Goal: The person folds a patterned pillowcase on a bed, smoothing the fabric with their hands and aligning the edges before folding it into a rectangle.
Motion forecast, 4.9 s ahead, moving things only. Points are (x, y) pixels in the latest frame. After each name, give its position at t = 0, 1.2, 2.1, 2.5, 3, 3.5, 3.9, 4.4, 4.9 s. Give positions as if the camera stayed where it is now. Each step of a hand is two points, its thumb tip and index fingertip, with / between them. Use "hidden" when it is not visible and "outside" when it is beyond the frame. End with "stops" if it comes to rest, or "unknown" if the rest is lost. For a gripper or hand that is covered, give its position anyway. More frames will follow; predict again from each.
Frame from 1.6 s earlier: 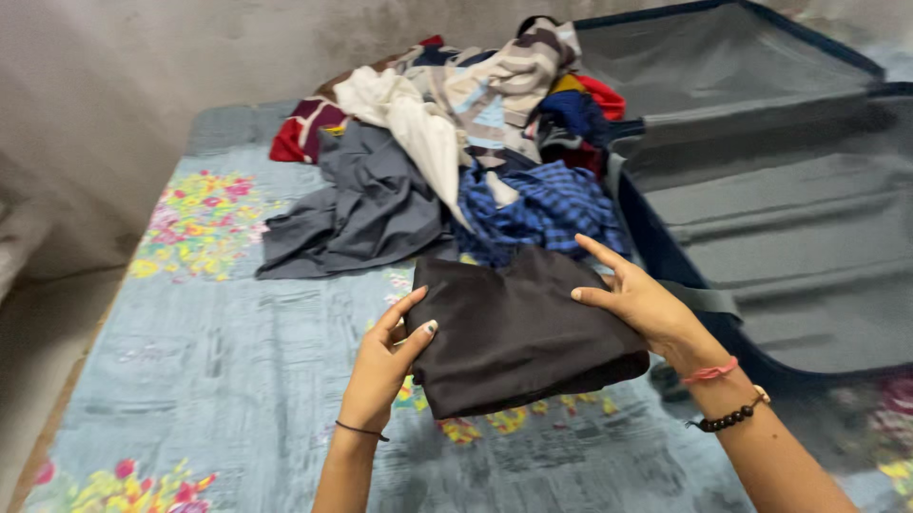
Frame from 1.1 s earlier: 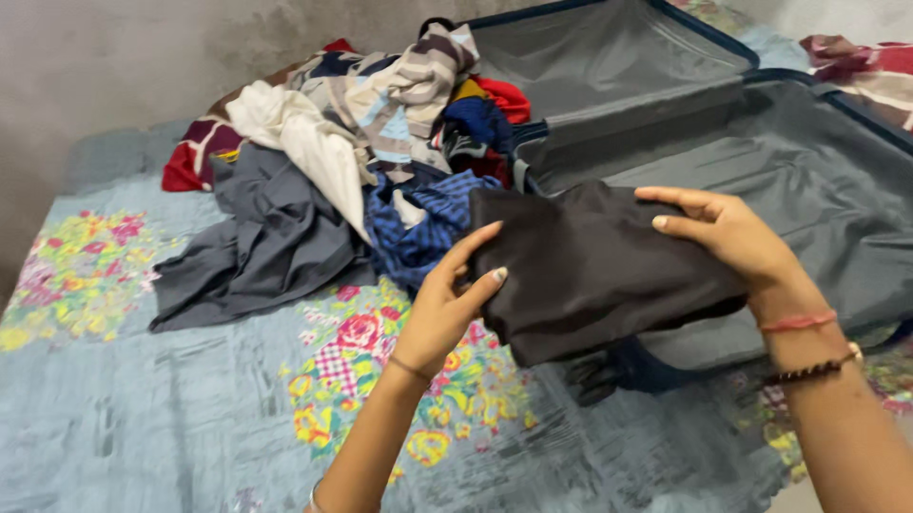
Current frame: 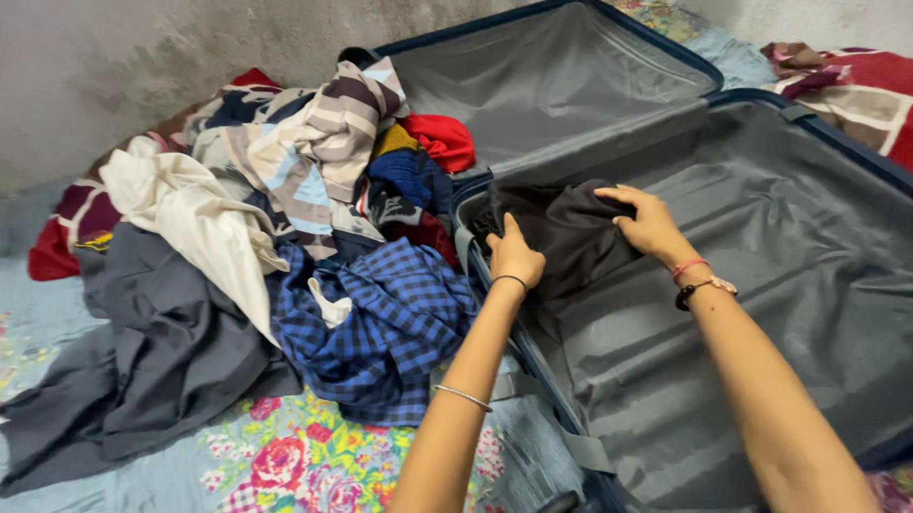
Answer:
beige, brown and blue patterned cloth: (321, 154) (321, 154) (321, 154) (321, 154) (321, 154) (321, 154) (321, 154) (321, 154) (317, 134)
left hand: (532, 259)/(501, 210) (524, 242)/(520, 236) (534, 263)/(510, 225) (533, 266)/(506, 227) (537, 244)/(529, 198) (418, 327)/(405, 268) (264, 373)/(252, 319) (255, 276)/(248, 228) (309, 197)/(298, 160)
right hand: (617, 222)/(601, 191) (586, 183)/(608, 199) (575, 196)/(585, 192) (561, 230)/(569, 193) (543, 264)/(543, 209) (417, 337)/(410, 270) (259, 387)/(243, 328) (261, 289)/(246, 239) (323, 173)/(324, 133)

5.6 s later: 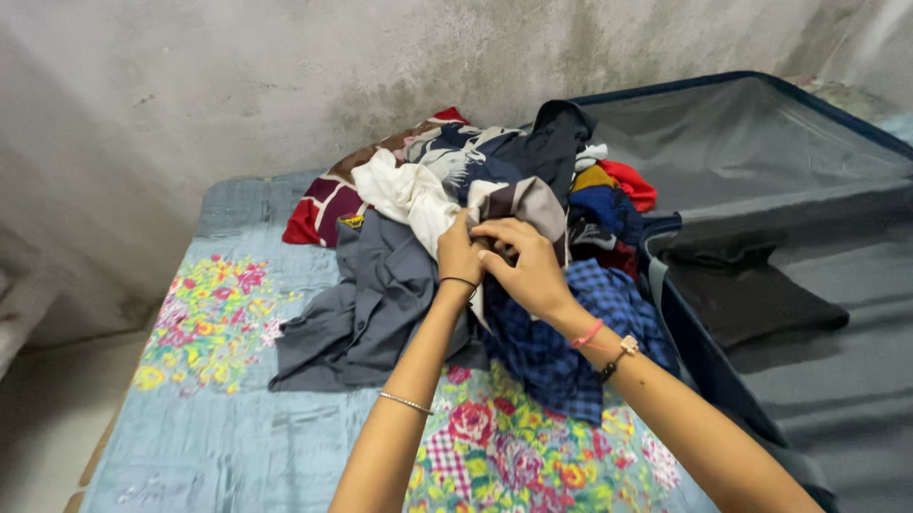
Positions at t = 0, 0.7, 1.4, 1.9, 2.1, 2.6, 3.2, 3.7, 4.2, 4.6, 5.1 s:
beige, brown and blue patterned cloth: (516, 221) (455, 398) (450, 445) (479, 443) (498, 457) outside (460, 482) (418, 462) (414, 467) (468, 426) (483, 438)
left hand: (484, 236)/(474, 214) (387, 404)/(408, 398) (355, 435)/(370, 412) (421, 478)/(430, 452) outside (438, 481)/(441, 461) (367, 454)/(375, 442) (269, 475)/(265, 457) (350, 512)/(319, 448) (315, 485)/(286, 436) outside/(355, 444)
right hand: (483, 257)/(477, 233) (514, 425)/(494, 369) (486, 455)/(480, 445) (516, 425)/(510, 423) (513, 443)/(505, 408) outside/(456, 462) (524, 441)/(517, 435) (505, 473)/(511, 432) outside (609, 430)/(598, 426) (508, 484)/(506, 443)

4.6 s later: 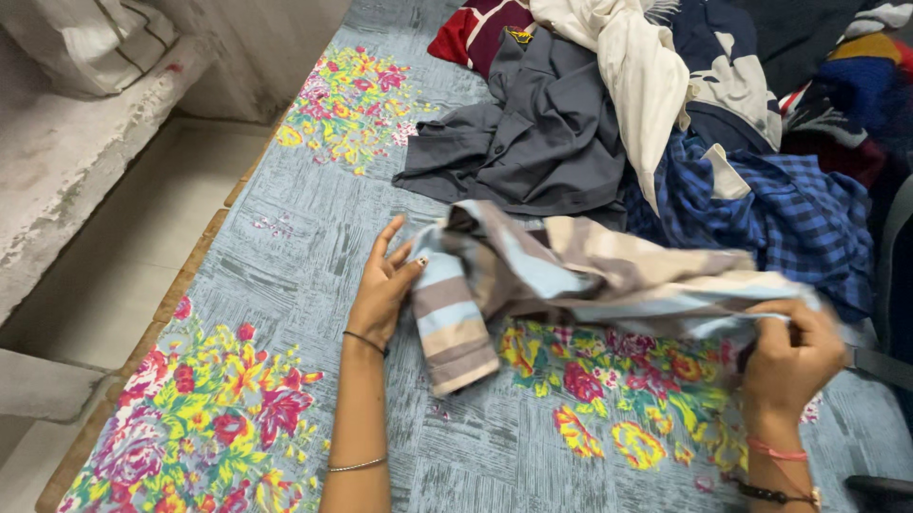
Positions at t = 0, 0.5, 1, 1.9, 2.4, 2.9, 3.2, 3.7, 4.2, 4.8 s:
beige, brown and blue patterned cloth: (571, 282) (581, 299) (654, 320) (630, 326) (602, 341) (576, 336) (569, 333) (590, 331) (590, 321) (602, 330)
left hand: (423, 267)/(401, 219) (449, 306)/(465, 247) (404, 290)/(409, 247) (488, 321)/(489, 276) (454, 306)/(462, 315) (405, 292)/(402, 270) (389, 263)/(387, 253) (520, 296)/(523, 288) (439, 332)/(430, 275) (360, 263)/(371, 245)
right hand: (765, 318)/(750, 311) (614, 336)/(624, 298) (845, 308)/(844, 305) (609, 299)/(634, 266) (621, 334)/(630, 338) (637, 318)/(647, 304) (633, 315)/(638, 309) (549, 324)/(561, 275) (618, 278)/(611, 279) (525, 343)/(536, 331)

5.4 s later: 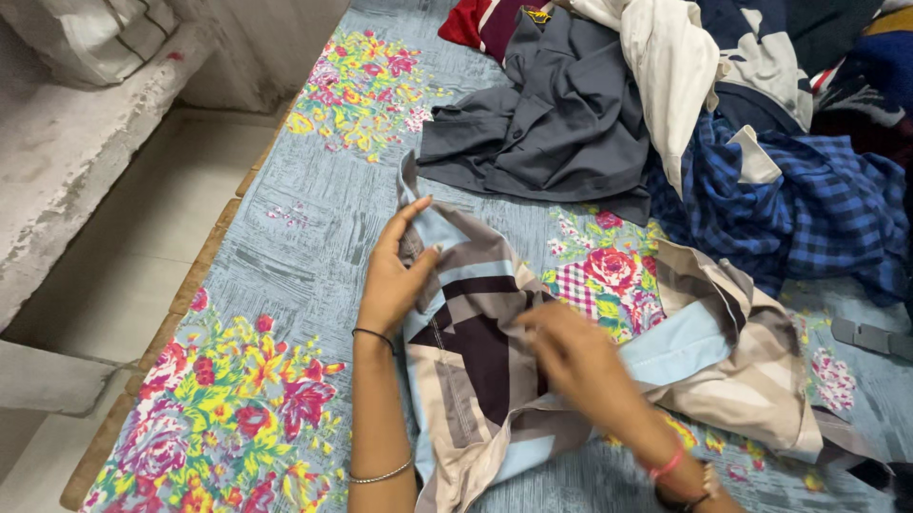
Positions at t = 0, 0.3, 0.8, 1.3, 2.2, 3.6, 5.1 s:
beige, brown and blue patterned cloth: (585, 370) (574, 373) (583, 368) (575, 364) (552, 275) (519, 278) (594, 315)
left hand: (434, 252)/(432, 204) (404, 258)/(432, 218) (436, 286)/(403, 218) (396, 243)/(391, 234) (469, 270)/(454, 235) (624, 349)/(587, 330) (648, 248)/(644, 246)
right hand: (532, 337)/(522, 319) (638, 328)/(649, 292) (670, 325)/(683, 295) (629, 365)/(618, 354) (662, 281)/(666, 257) (675, 303)/(693, 276) (812, 313)/(825, 299)

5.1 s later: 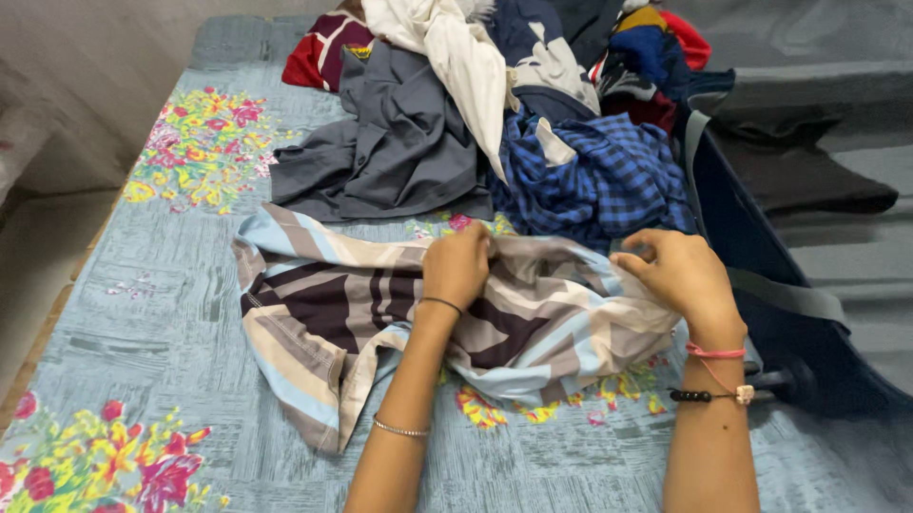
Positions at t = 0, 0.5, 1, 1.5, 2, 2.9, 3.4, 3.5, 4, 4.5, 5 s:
beige, brown and blue patterned cloth: (456, 313) (462, 310) (458, 320) (475, 321) (474, 321) (471, 289) (410, 235) (412, 247) (438, 273) (450, 274) (459, 310)
left hand: (486, 243)/(484, 241) (391, 228)/(397, 221) (433, 276)/(417, 239) (418, 318)/(406, 256) (407, 331)/(401, 303) (374, 267)/(374, 238) (342, 242)/(318, 209) (340, 264)/(330, 229) (417, 303)/(413, 274) (471, 350)/(473, 334) (460, 266)/(451, 236)
right hand: (617, 266)/(628, 253) (670, 263)/(673, 247) (580, 277)/(575, 249) (626, 311)/(643, 275) (590, 308)/(592, 274) (596, 261)/(602, 245) (590, 261)/(590, 237) (608, 271)/(606, 260) (586, 287)/(596, 274) (600, 243)/(617, 239) (603, 294)/(599, 291)

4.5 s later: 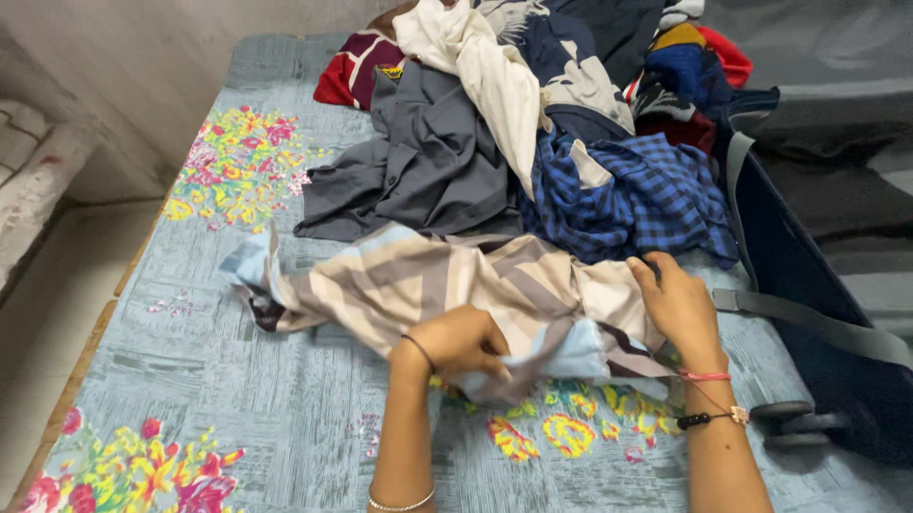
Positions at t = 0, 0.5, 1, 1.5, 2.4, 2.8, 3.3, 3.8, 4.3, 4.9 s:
beige, brown and blue patterned cloth: (478, 296) (488, 335) (479, 338) (473, 337) (499, 291) (500, 281) (489, 281) (502, 296) (492, 293) (488, 291)
left hand: (500, 376)/(501, 359) (488, 289)/(480, 258) (444, 268)/(421, 245) (435, 268)/(433, 256) (500, 275)/(498, 231) (589, 367)/(589, 339) (603, 416)/(613, 386) (611, 304)/(595, 307) (574, 260)/(561, 272) (564, 254)/(568, 272)
right hand: (632, 268)/(649, 263) (639, 323)/(634, 319) (589, 293)/(609, 266) (626, 284)/(637, 269) (613, 263)/(625, 213) (625, 291)/(626, 243) (657, 284)/(661, 244) (679, 259)/(670, 237) (622, 254)/(623, 243) (610, 262)/(611, 255)

